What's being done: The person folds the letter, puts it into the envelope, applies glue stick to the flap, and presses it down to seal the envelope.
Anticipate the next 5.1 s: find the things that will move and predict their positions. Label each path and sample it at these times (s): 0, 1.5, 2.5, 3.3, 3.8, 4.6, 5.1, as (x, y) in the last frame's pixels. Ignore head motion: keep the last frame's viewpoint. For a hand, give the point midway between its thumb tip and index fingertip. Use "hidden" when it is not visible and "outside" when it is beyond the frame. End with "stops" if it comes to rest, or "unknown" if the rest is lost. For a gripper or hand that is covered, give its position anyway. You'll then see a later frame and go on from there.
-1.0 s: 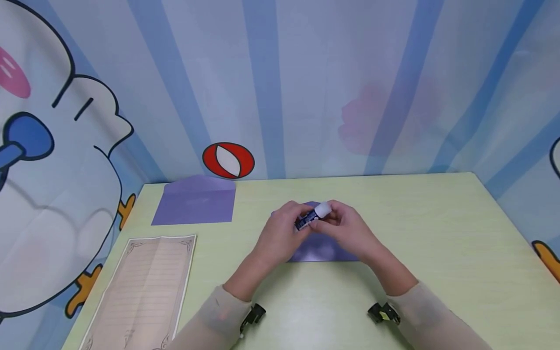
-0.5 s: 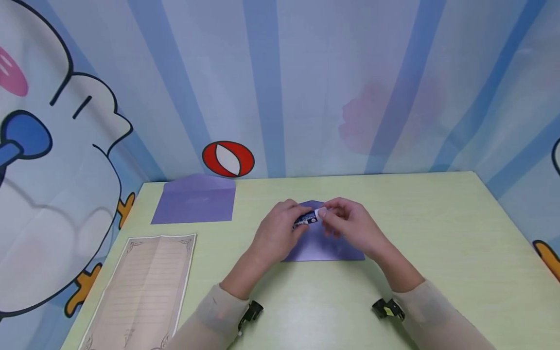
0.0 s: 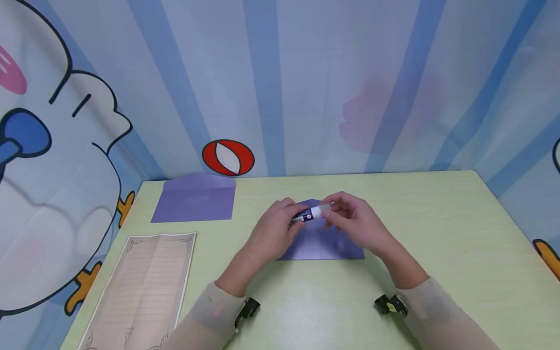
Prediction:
navy and white glue stick: (304, 215) (293, 204) (295, 204) (296, 201) stops
translucent glue stick cap: (326, 209) (408, 204) stops
left hand: (304, 214) (295, 202) stops
right hand: (319, 206) (394, 201) (312, 210) stops

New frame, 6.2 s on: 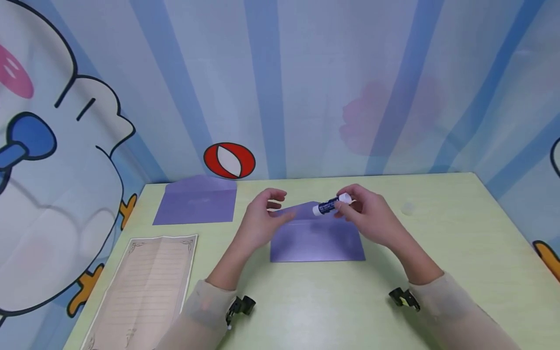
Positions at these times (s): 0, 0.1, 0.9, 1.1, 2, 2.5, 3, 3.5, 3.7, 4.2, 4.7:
navy and white glue stick: (332, 204) (331, 207) (322, 223) (311, 224) (330, 221) (337, 203) (327, 193) (312, 197) (311, 196) (303, 193) (304, 194)
left hand: (290, 203) (290, 209) (290, 233) (290, 233) (290, 233) (291, 232) (307, 206) (310, 195) (307, 193) (301, 189) (301, 190)
right hand: (331, 200) (330, 202) (313, 214) (305, 215) (321, 213) (335, 195) (333, 188) (321, 195) (317, 196) (316, 196) (313, 200)

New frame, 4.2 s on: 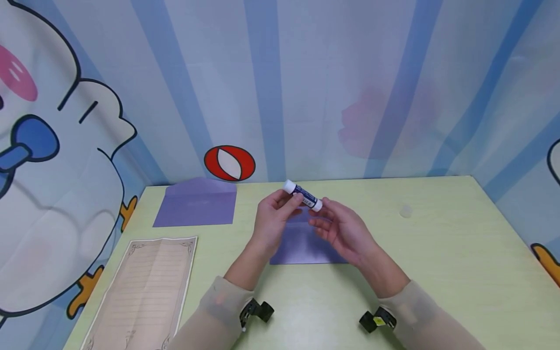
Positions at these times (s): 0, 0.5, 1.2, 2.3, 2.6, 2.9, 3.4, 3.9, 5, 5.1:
navy and white glue stick: (303, 195) (303, 196) (303, 197) (303, 197) (303, 198) (302, 196) (301, 196) (294, 196) (290, 207) (292, 207)
translucent glue stick cap: (406, 210) (406, 210) (406, 210) (406, 210) (406, 210) (406, 210) (406, 210) hidden (393, 204) (381, 203)
left hand: (300, 192) (300, 192) (300, 192) (300, 193) (302, 194) (300, 193) (299, 192) (295, 189) (296, 202) (297, 203)
right hand: (315, 199) (313, 202) (313, 202) (314, 200) (314, 202) (313, 201) (312, 202) (362, 186) (377, 201) (368, 200)

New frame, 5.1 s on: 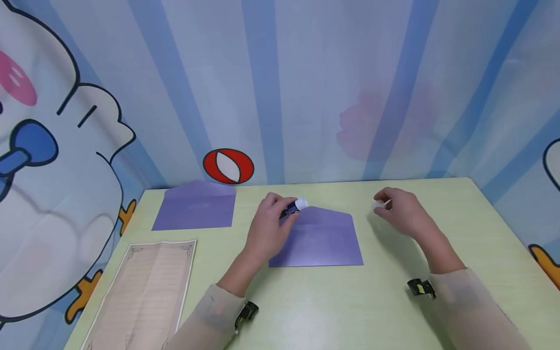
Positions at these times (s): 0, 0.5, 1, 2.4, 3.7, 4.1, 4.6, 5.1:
navy and white glue stick: (291, 209) (295, 214) (300, 217) (305, 218) (384, 199) (410, 207) (419, 214) (419, 213)
translucent glue stick cap: (379, 205) (328, 209) (320, 214) (303, 205) (373, 191) (400, 199) (408, 206) (408, 206)
left hand: (296, 206) (299, 211) (302, 216) (306, 212) (291, 204) (284, 207) (283, 212) (281, 212)
right hand: (366, 201) (324, 206) (315, 211) (307, 215) (375, 203) (401, 211) (413, 216) (411, 210)

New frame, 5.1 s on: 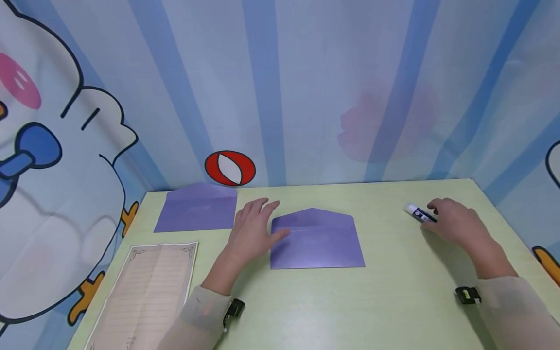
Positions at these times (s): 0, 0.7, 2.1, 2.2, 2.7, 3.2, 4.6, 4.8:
left hand: (283, 214) (281, 212) (278, 228) (277, 228) (283, 231) (296, 230) (307, 235) (301, 236)
right hand: (413, 212) (348, 210) (339, 226) (339, 226) (336, 230) (321, 230) (329, 233) (329, 233)

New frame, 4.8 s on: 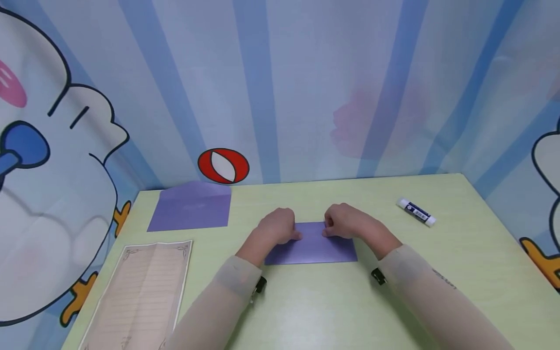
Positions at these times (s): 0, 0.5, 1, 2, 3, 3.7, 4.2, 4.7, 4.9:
purple envelope: (311, 242) (311, 244) (311, 242) (310, 243) (307, 235) (306, 204) (305, 198) stops
left hand: (296, 233) (293, 233) (290, 233) (293, 241) (288, 236) (287, 207) (287, 201) stops
right hand: (323, 229) (309, 232) (322, 228) (322, 237) (325, 236) (321, 206) stops

